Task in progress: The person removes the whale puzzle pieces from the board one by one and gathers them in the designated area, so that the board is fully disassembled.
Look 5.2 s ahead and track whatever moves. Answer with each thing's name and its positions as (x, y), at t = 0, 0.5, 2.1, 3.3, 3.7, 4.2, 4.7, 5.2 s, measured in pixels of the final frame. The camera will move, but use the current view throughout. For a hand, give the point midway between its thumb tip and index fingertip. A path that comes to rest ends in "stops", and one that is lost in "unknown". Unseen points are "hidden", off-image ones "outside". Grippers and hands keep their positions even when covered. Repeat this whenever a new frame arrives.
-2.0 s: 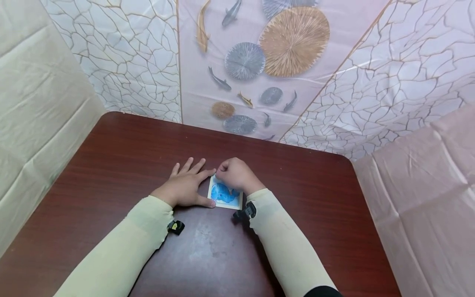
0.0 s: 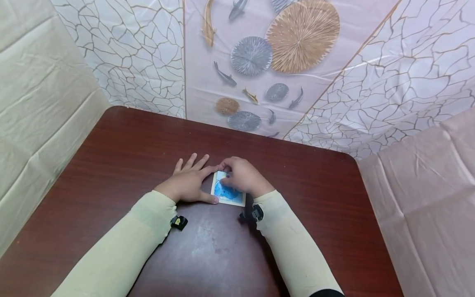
pale blue corner puzzle piece: (221, 176) (222, 176) (268, 163) (266, 167) stops
right hand: (226, 175) (225, 176) (274, 158) (274, 164) (273, 164) (264, 163) (243, 177) (232, 180)

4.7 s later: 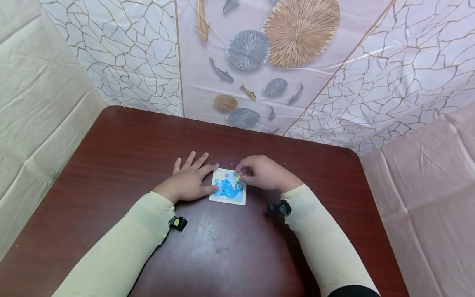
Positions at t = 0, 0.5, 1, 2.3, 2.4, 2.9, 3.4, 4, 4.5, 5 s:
blue and pink edge puzzle piece: (229, 177) (229, 176) (229, 175) (232, 177) (233, 178) (246, 176) (276, 169) (282, 164) stops
right hand: (243, 175) (231, 178) (231, 178) (235, 179) (235, 179) (249, 175) (280, 164) (289, 160) (288, 161) (280, 159)

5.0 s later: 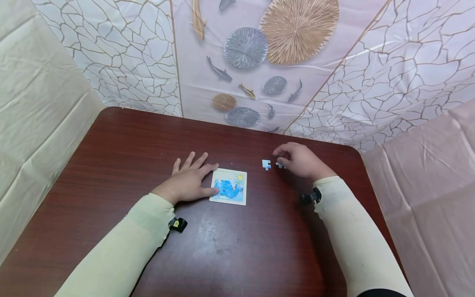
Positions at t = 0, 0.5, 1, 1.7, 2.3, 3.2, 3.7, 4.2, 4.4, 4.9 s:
yellow sun corner puzzle piece: (240, 177) (240, 177) (239, 178) (240, 177) (240, 176) (261, 172) (286, 167) (299, 165) stops
right hand: (281, 158) (250, 175) (240, 179) (240, 181) (243, 180) (263, 167) (291, 163) (303, 159) stops

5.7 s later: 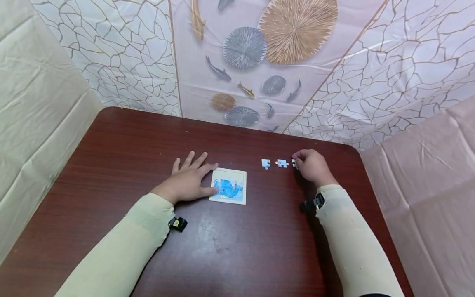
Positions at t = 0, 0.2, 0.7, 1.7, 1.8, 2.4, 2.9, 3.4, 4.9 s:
blue whale head puzzle piece: (219, 184) (219, 184) (219, 184) (219, 184) (219, 184) (219, 184) (219, 184) (220, 183) (255, 181)
right hand: (298, 159) (299, 159) (293, 154) (234, 175) (231, 177) (224, 182) (224, 182) (224, 182) (259, 179)

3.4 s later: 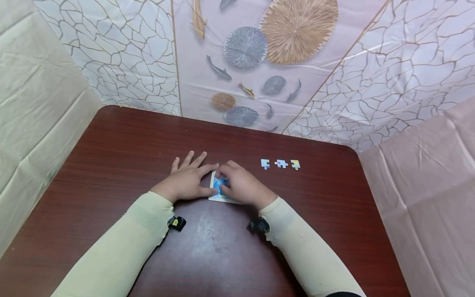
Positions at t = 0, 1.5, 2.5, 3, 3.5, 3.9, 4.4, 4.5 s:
blue whale head puzzle piece: (219, 182) (255, 181) (266, 178) stops
right hand: (224, 182) (259, 179) (271, 176) (271, 176) (271, 176) (270, 176) (256, 176) (250, 178)

